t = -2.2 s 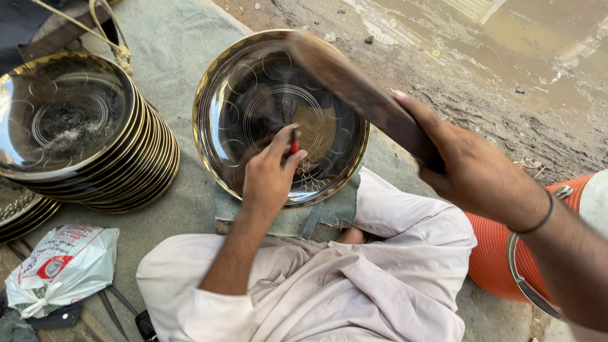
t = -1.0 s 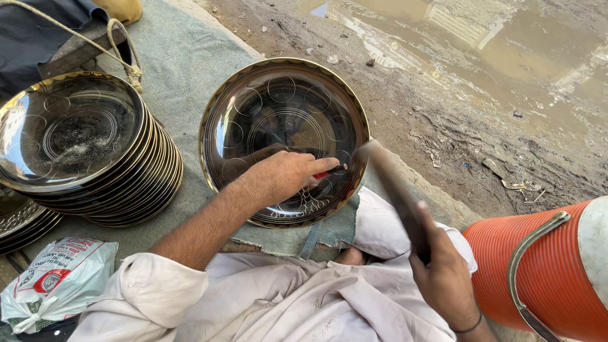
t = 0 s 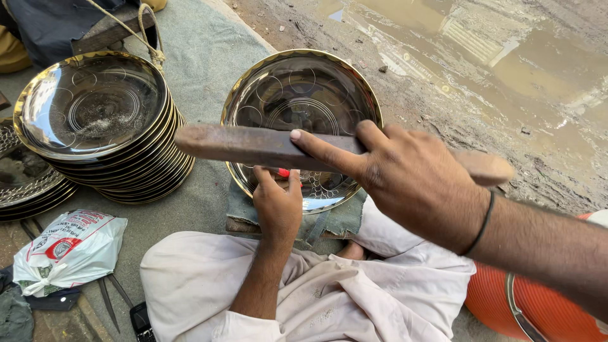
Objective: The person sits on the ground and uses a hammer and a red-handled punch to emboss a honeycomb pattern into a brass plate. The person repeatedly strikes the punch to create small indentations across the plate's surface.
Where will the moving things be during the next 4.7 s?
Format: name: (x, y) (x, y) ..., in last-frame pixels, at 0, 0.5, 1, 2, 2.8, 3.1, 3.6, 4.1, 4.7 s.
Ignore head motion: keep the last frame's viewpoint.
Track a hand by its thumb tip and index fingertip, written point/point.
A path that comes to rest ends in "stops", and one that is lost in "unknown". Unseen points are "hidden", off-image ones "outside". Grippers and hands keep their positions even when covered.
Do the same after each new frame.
dark wooden hammer stick: (342, 154) (471, 229) (384, 247) (401, 196) (394, 219) (387, 232) (401, 162) (377, 131) (371, 129)
red-handled metal punch: (281, 172) (325, 159) (346, 183) (317, 170) (330, 184) (334, 189) (316, 166) (287, 168) (299, 163)
left hand: (295, 173)/(276, 167) (331, 169)/(334, 136) (333, 183)/(356, 176) (316, 181)/(318, 153) (321, 192)/(336, 174) (325, 197)/(343, 183) (320, 177)/(316, 149) (302, 173)/(288, 165) (310, 172)/(297, 146)
right hand: (367, 163)/(311, 145) (386, 223)/(406, 204) (375, 282)/(401, 255) (395, 233)/(408, 189) (380, 252)/(400, 216) (370, 264)/(392, 231) (386, 198)/(395, 172) (374, 155)/(350, 112) (379, 153)/(365, 120)

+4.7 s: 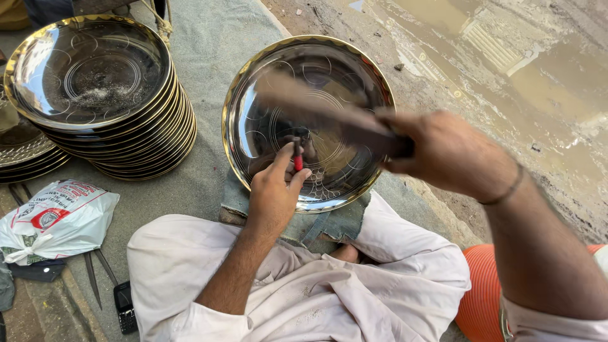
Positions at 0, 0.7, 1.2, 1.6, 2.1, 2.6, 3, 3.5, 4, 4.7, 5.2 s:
dark wooden hammer stick: (380, 135) (382, 245) (399, 248) (405, 217) (397, 142) (367, 111) (386, 138) (392, 218) (384, 170) (356, 121) (437, 150)
red-handled metal punch: (298, 161) (334, 195) (335, 180) (330, 173) (288, 158) (286, 156) (305, 153) (336, 176) (290, 159) (303, 158) (317, 158)
left hand: (309, 172)/(298, 143) (319, 210)/(345, 193) (324, 192)/(349, 174) (323, 182)/(340, 164) (301, 166)/(286, 151) (301, 162)/(282, 143) (315, 164)/(305, 138) (328, 188)/(348, 171) (306, 164)/(289, 150) (316, 168)/(305, 145) (324, 172)/(318, 143)
right hand: (385, 162)/(374, 124) (362, 269)/(384, 245) (367, 261)/(380, 252) (381, 240)/(400, 214) (379, 167)/(374, 119) (364, 143)/(363, 98) (375, 159)/(372, 124) (377, 246)/(394, 230) (377, 203)/(397, 160) (374, 156)/(366, 113) (414, 191)/(429, 150)

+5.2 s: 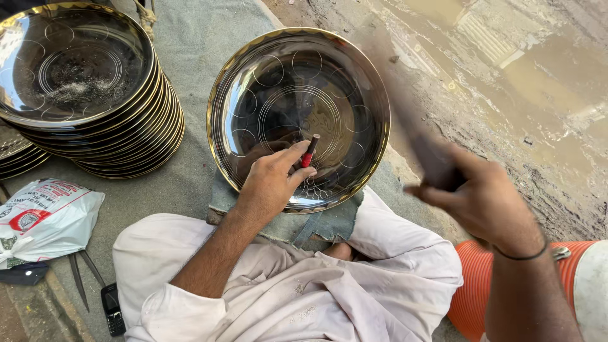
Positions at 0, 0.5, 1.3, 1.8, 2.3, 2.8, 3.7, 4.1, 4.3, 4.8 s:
dark wooden hammer stick: (429, 152) (411, 246) (410, 257) (389, 241) (394, 158) (357, 152) (401, 167) (394, 230) (394, 253) (416, 224)
red-handled metal punch: (308, 158) (332, 178) (327, 178) (321, 175) (290, 155) (262, 166) (301, 153) (323, 167) (325, 184) (317, 153)
left hand: (315, 173)/(309, 142) (320, 195)/(341, 172) (313, 191)/(342, 173) (314, 183)/(337, 170) (298, 167)/(287, 134) (277, 168)/(259, 157) (306, 165)/(306, 130) (313, 182)/(337, 159) (311, 189)/(339, 180) (313, 169)/(324, 136)
right hand: (406, 193)/(422, 151) (389, 269)/(413, 237) (384, 293)/(421, 255) (377, 275)/(405, 234) (410, 177)/(389, 117) (377, 163)/(328, 129) (424, 197)/(422, 151) (383, 262)/(412, 214) (374, 270)/(414, 241) (393, 251)/(433, 211)

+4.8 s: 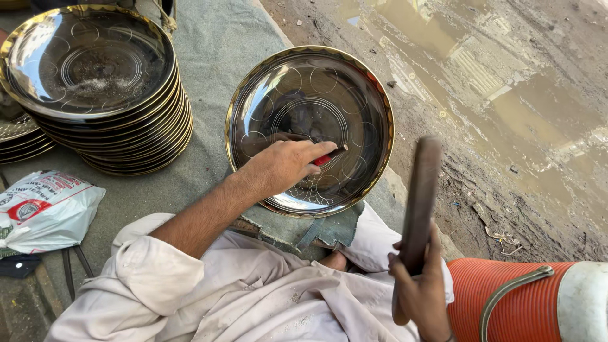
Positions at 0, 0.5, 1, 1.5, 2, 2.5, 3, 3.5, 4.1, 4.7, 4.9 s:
dark wooden hammer stick: (415, 233) (409, 159) (364, 140) (399, 175) (390, 265) (395, 242) (406, 177) (389, 148) (406, 188) (393, 255) (421, 212)
red-handled metal punch: (325, 159) (310, 157) (279, 160) (306, 155) (328, 184) (312, 154) (311, 157) (274, 161) (316, 164) (300, 159) (302, 160)
left hand: (320, 174)/(333, 143) (311, 169)/(312, 140) (293, 165)/(276, 150) (311, 165)/(311, 138) (318, 191)/(336, 181) (310, 171)/(313, 139) (309, 172)/(314, 141) (291, 165)/(274, 158) (317, 180)/(320, 154) (304, 175)/(302, 148) (306, 176)/(302, 147)
right hand: (393, 258)/(432, 221) (413, 200)/(422, 138) (388, 152)/(338, 113) (424, 208)/(395, 153) (369, 289)/(412, 254) (380, 276)/(413, 239) (407, 224)/(421, 163) (382, 157)/(331, 124) (420, 232)/(410, 172) (379, 284)/(413, 249) (399, 239)/(442, 198)

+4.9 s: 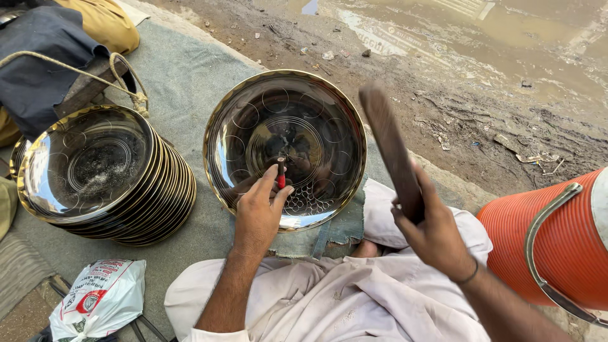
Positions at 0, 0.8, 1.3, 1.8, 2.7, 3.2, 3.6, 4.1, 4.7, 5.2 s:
dark wooden hammer stick: (404, 181) (354, 141) (362, 168) (342, 132) (397, 258) (397, 222) (293, 151) (397, 189) (403, 208) (352, 140)
red-handled metal punch: (281, 179) (255, 198) (278, 201) (283, 196) (332, 207) (279, 192) (277, 193) (324, 176) (326, 180) (300, 176)
left hand: (291, 191)/(277, 167) (271, 196)/(248, 185) (291, 197)/(273, 194) (295, 192)/(277, 189) (326, 216)/(345, 202) (292, 193)/(276, 178) (291, 195)/(270, 187) (325, 187)/(328, 161) (328, 190)/(332, 165) (311, 182)/(297, 164)
right hand: (395, 213)/(416, 160) (357, 170)/(363, 118) (334, 211)/(337, 182) (316, 150)/(269, 137) (409, 302)/(412, 250) (395, 254)/(411, 209) (324, 166)/(288, 126) (405, 228)/(406, 170) (414, 243)/(416, 190) (354, 148)/(322, 132)

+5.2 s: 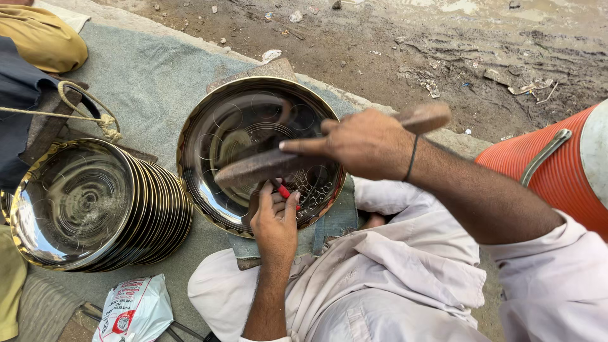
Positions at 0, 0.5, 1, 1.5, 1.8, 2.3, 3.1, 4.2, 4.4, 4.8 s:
dark wooden hammer stick: (328, 147) (412, 216) (413, 236) (395, 210) (376, 177) (337, 143) (385, 192) (300, 144) (269, 145) (326, 148)
red-handled metal punch: (283, 191) (326, 203) (327, 201) (320, 198) (308, 189) (278, 195) (319, 192) (275, 198) (275, 197) (287, 186)
left hand: (295, 195)/(278, 179) (322, 214)/(332, 190) (328, 214)/(340, 188) (320, 208)/(330, 183) (313, 198)/(306, 171) (292, 197)/(273, 186) (323, 206)/(329, 174) (290, 199)/(270, 186) (289, 199)/(267, 187) (300, 194)/(282, 172)
right hand: (331, 156)/(295, 145) (414, 252)/(415, 202) (421, 274)/(431, 223) (410, 245)/(405, 197) (398, 200)/(373, 152) (328, 145)/(281, 127) (395, 227)/(395, 175) (323, 152)/(268, 136) (300, 158)/(237, 129) (353, 157)/(300, 132)

